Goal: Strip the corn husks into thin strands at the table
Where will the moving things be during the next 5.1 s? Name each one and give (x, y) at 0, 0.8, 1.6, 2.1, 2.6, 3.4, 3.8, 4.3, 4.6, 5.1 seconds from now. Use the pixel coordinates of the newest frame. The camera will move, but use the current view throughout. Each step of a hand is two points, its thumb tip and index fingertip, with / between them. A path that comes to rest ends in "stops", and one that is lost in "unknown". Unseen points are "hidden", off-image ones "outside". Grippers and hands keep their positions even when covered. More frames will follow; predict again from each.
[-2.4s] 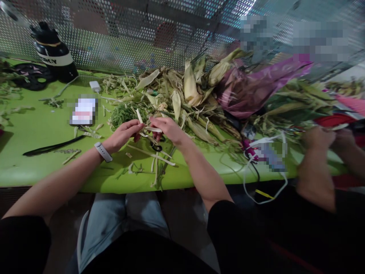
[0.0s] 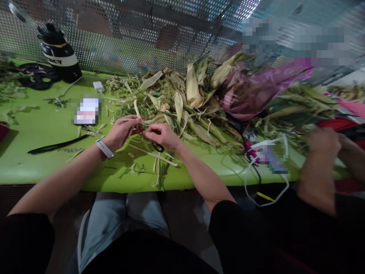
pale green corn husk strip: (141, 123) (140, 120) (145, 132) (149, 130) (148, 135) (144, 121) (141, 121) (142, 122) stops
left hand: (144, 121)/(144, 120) (144, 120)/(134, 128) (152, 135)/(148, 139) (154, 138)/(152, 142) (154, 140)/(151, 145) (142, 117)/(150, 121) (146, 123)/(147, 122) (145, 123)/(145, 119) (148, 126)/(146, 127) (148, 125)/(139, 133)
right hand: (143, 134)/(148, 137) (145, 130)/(149, 135) (151, 118)/(155, 126) (145, 127)/(145, 128) (148, 122)/(151, 126) (173, 107)/(168, 114) (142, 131)/(146, 136) (143, 136)/(148, 140) (153, 114)/(156, 128) (145, 129)/(151, 137)

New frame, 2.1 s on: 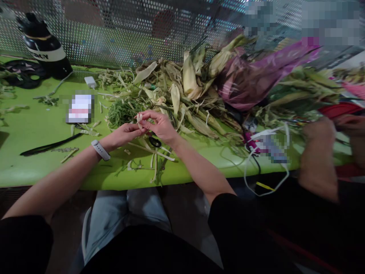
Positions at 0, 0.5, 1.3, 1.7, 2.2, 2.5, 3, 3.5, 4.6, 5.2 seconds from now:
pale green corn husk strip: (143, 126) (142, 131) (137, 116) (135, 116) (135, 117) (136, 118) (137, 120) (141, 129) (141, 134) (142, 133)
left hand: (148, 133)/(147, 138) (149, 136)/(147, 141) (135, 113)/(144, 117) (139, 118)/(141, 117) (138, 119)/(139, 114) (142, 122)/(140, 122) (141, 120)/(134, 130) (147, 128)/(144, 134) (147, 139)/(143, 143) (149, 136)/(145, 142)
right hand: (138, 123)/(139, 124) (141, 117)/(145, 121) (166, 100)/(162, 107) (136, 127)/(141, 132) (137, 132)/(143, 136) (147, 109)/(151, 123) (139, 125)/(146, 133) (144, 117)/(150, 132) (138, 126)/(135, 122) (143, 115)/(144, 118)

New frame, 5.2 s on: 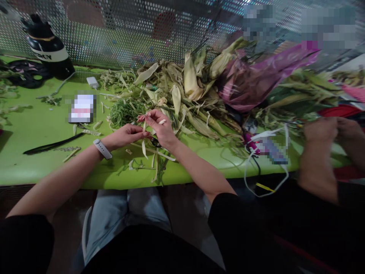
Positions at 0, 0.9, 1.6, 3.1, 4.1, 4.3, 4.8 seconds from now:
pale green corn husk strip: (144, 133) (144, 127) (143, 127) (143, 121) (138, 121) (125, 105) (144, 123)
left hand: (151, 136)/(147, 142) (149, 130)/(148, 134) (146, 125)/(144, 133) (142, 122)/(141, 124) (136, 120)/(133, 120) (127, 109)/(125, 110) (140, 123)/(140, 123)
right hand: (145, 115)/(146, 118) (149, 111)/(146, 116) (149, 113)/(145, 118) (147, 114)/(146, 115) (139, 123)/(137, 119) (141, 122)/(140, 118) (144, 119)/(148, 120)

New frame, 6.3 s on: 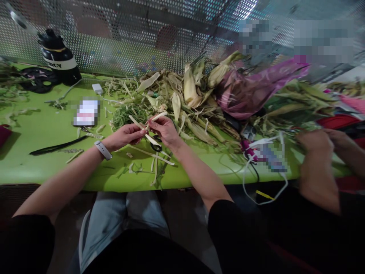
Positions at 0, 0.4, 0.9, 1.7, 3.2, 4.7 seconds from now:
pale green corn husk strip: (145, 131) (143, 121) (138, 121) stops
left hand: (147, 133)/(144, 139) (141, 124)/(142, 127) (139, 122)/(136, 127) (143, 125)/(146, 126) (142, 125)/(139, 126) (138, 126)/(141, 121)
right hand: (147, 121)/(149, 123) (156, 111)/(155, 116) (146, 123)/(148, 129) (146, 125)/(143, 125) (142, 123)/(146, 122) (143, 125)/(145, 128)

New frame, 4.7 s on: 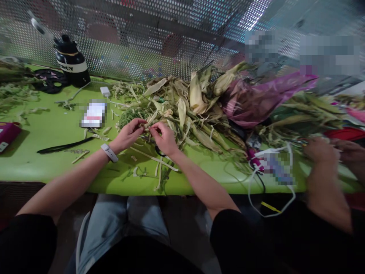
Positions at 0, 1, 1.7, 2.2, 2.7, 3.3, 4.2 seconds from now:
left hand: (145, 129)/(147, 124) (148, 132)/(149, 124) (148, 135)/(150, 127) (149, 132)/(147, 129) (144, 127)/(139, 123) (151, 133)/(149, 130) (150, 133)/(150, 129)
right hand: (150, 128)/(151, 131) (149, 129)/(149, 130) (148, 133)/(148, 132) (148, 132)/(150, 132) (146, 135)/(149, 137) (152, 126)/(153, 130) (149, 135)/(152, 136)

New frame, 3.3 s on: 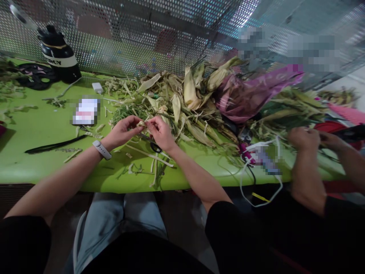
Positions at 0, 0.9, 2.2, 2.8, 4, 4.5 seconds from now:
pale green corn husk strip: (143, 124) (143, 126) (148, 138) (149, 138) (144, 126) (141, 124)
left hand: (145, 129)/(143, 126) (144, 130)/(144, 126) (147, 141)/(146, 140) (149, 141)/(147, 147) (147, 129)/(145, 133) (144, 127)/(141, 130)
right hand: (146, 123)/(147, 127) (143, 132)/(146, 133) (149, 132)/(152, 136) (144, 127)/(149, 132) (156, 115)/(154, 132) (144, 125)/(147, 133)

